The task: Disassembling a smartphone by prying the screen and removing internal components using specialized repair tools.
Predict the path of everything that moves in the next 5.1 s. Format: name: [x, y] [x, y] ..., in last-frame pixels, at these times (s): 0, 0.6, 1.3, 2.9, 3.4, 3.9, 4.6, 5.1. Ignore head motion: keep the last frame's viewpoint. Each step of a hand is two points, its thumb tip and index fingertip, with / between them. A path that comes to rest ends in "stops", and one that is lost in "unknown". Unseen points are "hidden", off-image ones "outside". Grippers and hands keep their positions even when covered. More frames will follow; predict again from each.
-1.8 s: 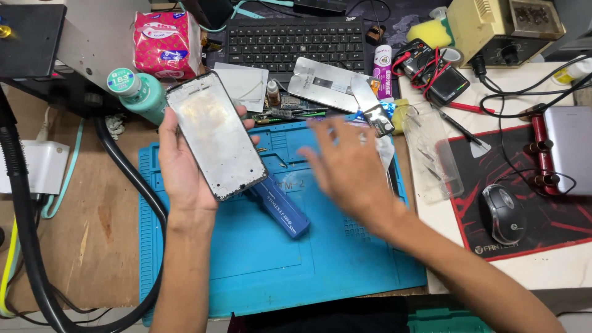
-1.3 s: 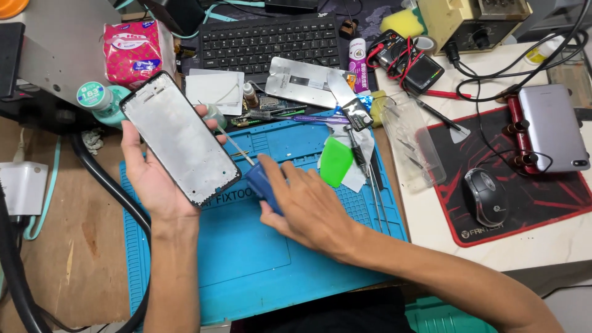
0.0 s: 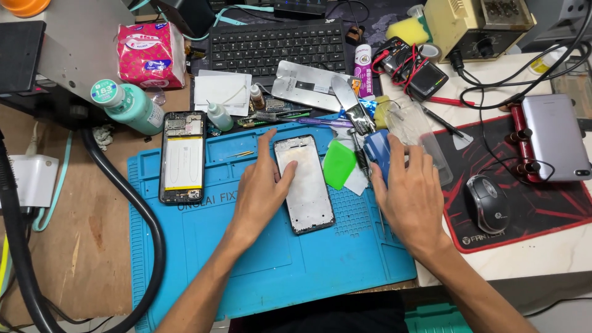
blue electric glue remover tool: [380, 157] [384, 162] [388, 167] stops
green craft knife handle: [282, 116] [282, 116] hidden [249, 135] [284, 126] [296, 148] [316, 144] [297, 147]
left hand: [291, 164]/[274, 135] [267, 151]/[267, 143] [163, 137]/[165, 128] outside unknown
right hand: [374, 164]/[391, 138] [339, 158]/[336, 137] [256, 120]/[257, 127] [238, 143]/[237, 132] [268, 128]/[258, 116] [280, 153]/[279, 145] [308, 142]/[301, 148] [300, 155]/[293, 151]

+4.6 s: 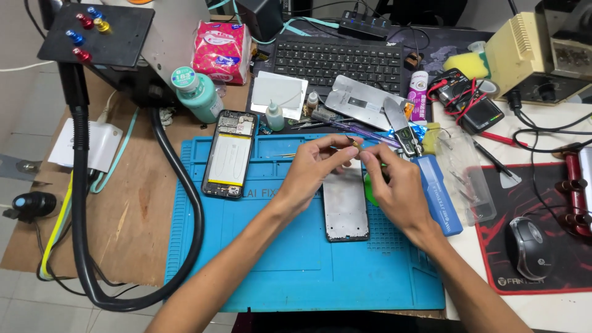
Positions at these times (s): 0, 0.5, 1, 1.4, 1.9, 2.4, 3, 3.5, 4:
green craft knife handle: [368, 157] [350, 155] [346, 159] [356, 156] [350, 154] [346, 157] [345, 155] [318, 164] [317, 172]
left hand: [363, 151]/[362, 139] [335, 140]/[338, 134] [335, 144]/[335, 147] [332, 137]/[336, 165] [338, 146]/[344, 142] [333, 142]/[325, 156] [324, 136]/[318, 148] [305, 126]/[313, 133] [323, 140]/[327, 139]
right hand: [365, 154]/[356, 158] [355, 164]/[347, 160] [344, 177]/[342, 170] [352, 169]/[344, 166] [359, 162]/[341, 174] [349, 168]/[337, 164] [359, 169]/[346, 164] [363, 158]/[381, 184] [348, 175]/[351, 175]

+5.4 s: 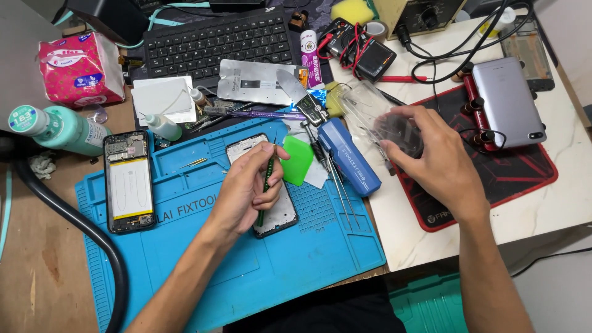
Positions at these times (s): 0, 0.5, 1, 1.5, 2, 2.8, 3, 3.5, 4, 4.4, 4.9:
green craft knife handle: [266, 183] [188, 181] [195, 187] [180, 170] [185, 166] [193, 154] [189, 155] [159, 153] [164, 171] [188, 178] [194, 181]
clear plastic blade box: [381, 122] [345, 130] stops
small metal knife blade: hidden hidden hidden hidden hidden hidden hidden hidden [179, 142] [214, 149] [218, 153]
left hand: [271, 146]/[284, 159] [181, 139]/[196, 146] [191, 151]/[208, 153] [194, 159]/[197, 153] [200, 152]/[201, 160] [195, 155]/[195, 156] [190, 156]/[190, 155] [163, 151]/[163, 152] [183, 156]/[182, 152] [208, 161]/[215, 158] [220, 169]/[215, 160]
right hand: [386, 145]/[389, 117] [313, 160]/[319, 128] [292, 135]/[298, 136] [288, 133]/[291, 133] [275, 138]/[276, 135] [216, 140]/[210, 142] [201, 139]/[198, 140] [205, 139]/[205, 139] [181, 142]/[167, 114] [222, 137]/[226, 124] [226, 143]/[233, 131]

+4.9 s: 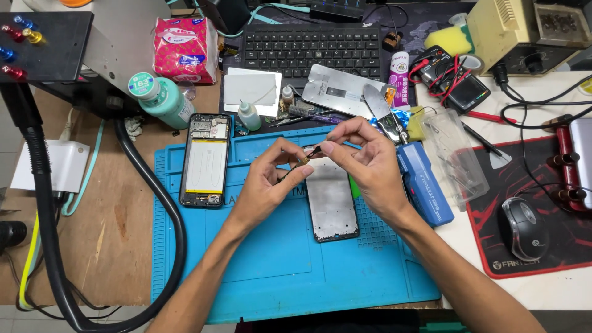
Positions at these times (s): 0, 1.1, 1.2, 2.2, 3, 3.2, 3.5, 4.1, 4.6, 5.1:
green craft knife handle: [285, 173] [289, 174] [292, 173] [281, 167] [273, 162] [271, 160] [268, 156] [273, 154] [298, 153] [299, 157]
small metal knife blade: [314, 152] [313, 156] [313, 156] [303, 154] [298, 145] [292, 144] [285, 142] [288, 137] stops
left hand: [311, 167]/[308, 158] [307, 169]/[306, 164] [309, 169]/[305, 165] [308, 162]/[301, 156] [290, 152]/[289, 152] [285, 151]/[285, 149] [280, 150]/[278, 153] [283, 148]/[280, 144] [295, 159]/[296, 146] [299, 161]/[297, 146]
right hand: [327, 144]/[333, 133] [324, 150]/[328, 140] [324, 150]/[327, 139] [306, 155]/[309, 143] [393, 103]/[394, 108] [424, 95]/[423, 102] [452, 92]/[448, 102] [447, 94]/[444, 104] [420, 131]/[421, 125] [426, 206]/[422, 194]

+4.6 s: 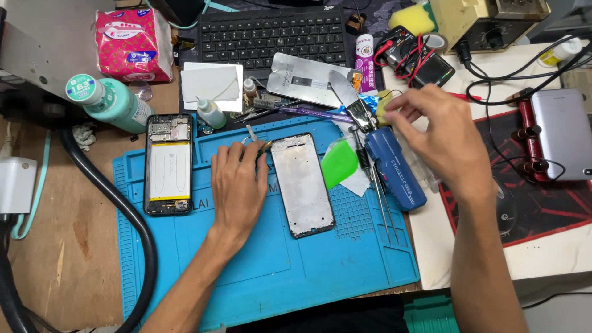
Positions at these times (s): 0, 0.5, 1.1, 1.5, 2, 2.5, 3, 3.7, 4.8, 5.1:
phone screen panel with silver back: [302, 185] [302, 185] [302, 185] [303, 186] [305, 186] [304, 194] [303, 194] [277, 197] [267, 194] [267, 195]
green craft knife handle: [262, 151] [268, 155] [242, 164] [220, 172] stops
black curved tweezers: hidden hidden hidden hidden hidden hidden hidden hidden [399, 197] [340, 162]
left hand: [262, 156]/[263, 142] [267, 158]/[264, 142] [276, 159]/[271, 141] [295, 170]/[288, 151] [301, 170]/[288, 137] [301, 174]/[276, 120] [304, 185]/[307, 156] [243, 142]/[293, 131] [247, 152]/[273, 123] [233, 143]/[275, 123]
right hand: [386, 117]/[386, 111] [398, 193]/[392, 181] [382, 176]/[392, 172] [380, 164]/[383, 158] [381, 174]/[386, 165] [378, 167]/[386, 170] [379, 170]/[385, 169] [381, 163]/[384, 167] [419, 198]/[428, 203] [353, 175]/[360, 173]

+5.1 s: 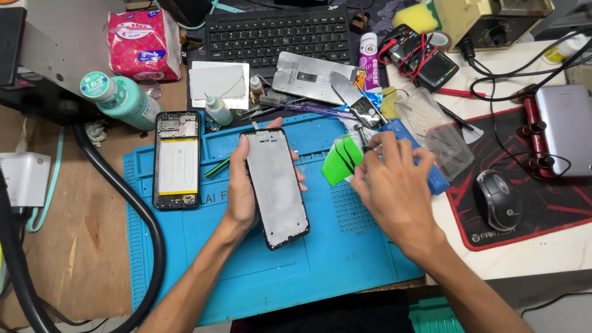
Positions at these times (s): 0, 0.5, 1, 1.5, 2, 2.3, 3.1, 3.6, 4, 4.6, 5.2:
phone screen panel with silver back: [276, 189] [271, 188] [272, 186] [267, 179] [262, 170] [263, 170] [298, 154] [273, 124] [271, 131] [293, 140] [243, 119]
blue electric glue remover tool: [416, 155] [416, 155] [416, 155] [416, 155] [416, 155] [416, 155] [414, 146] [446, 146] [450, 117] [451, 127] [344, 145]
black curved tweezers: [347, 157] [336, 162] [339, 164] [331, 160] [335, 194] [330, 191] [344, 204] stops
left hand: [243, 137]/[283, 119] [234, 139]/[269, 119] [228, 138]/[270, 114] [226, 134]/[253, 112] [266, 140]/[260, 127] [271, 154]/[266, 127] [281, 127]/[323, 142] [248, 107]/[299, 117] [249, 117]/[297, 124] [273, 126]/[317, 135] [223, 109]/[269, 111]
right hand: [360, 170]/[367, 168] [334, 192]/[314, 189] [341, 174]/[337, 154] [336, 172]/[329, 156] [323, 194]/[322, 192] [328, 196]/[326, 193] [400, 165]/[414, 133] [412, 156]/[420, 117] [436, 119]/[443, 88] [419, 141]/[455, 122] [341, 172]/[344, 136]

